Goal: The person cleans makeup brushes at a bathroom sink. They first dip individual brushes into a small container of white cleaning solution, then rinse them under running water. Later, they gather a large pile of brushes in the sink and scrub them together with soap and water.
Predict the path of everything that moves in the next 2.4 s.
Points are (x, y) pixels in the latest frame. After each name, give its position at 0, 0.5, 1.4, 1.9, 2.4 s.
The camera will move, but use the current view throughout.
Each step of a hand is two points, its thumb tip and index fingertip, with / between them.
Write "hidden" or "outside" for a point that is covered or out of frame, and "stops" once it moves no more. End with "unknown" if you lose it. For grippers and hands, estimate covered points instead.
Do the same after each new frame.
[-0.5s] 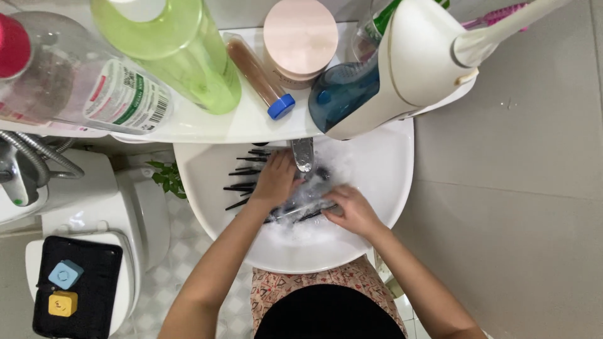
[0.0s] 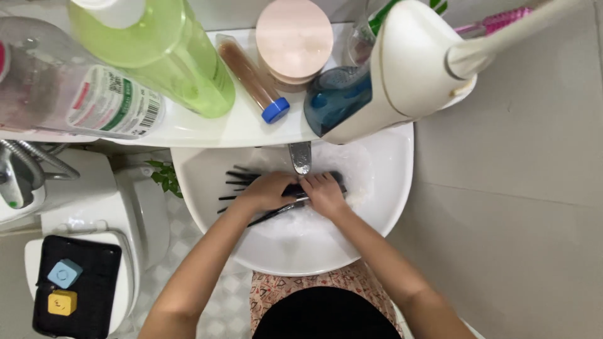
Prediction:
bunch of black makeup brushes: (290, 191) (288, 192) (299, 190) (303, 194) (296, 185)
left hand: (292, 200)/(298, 183) (261, 201)/(269, 163) (284, 162)/(282, 150) (302, 224)/(299, 173) (297, 182)/(299, 175)
right hand: (308, 201)/(302, 178) (331, 204)/(319, 173) (341, 161)/(349, 144) (354, 189)/(354, 177) (359, 194)/(356, 185)

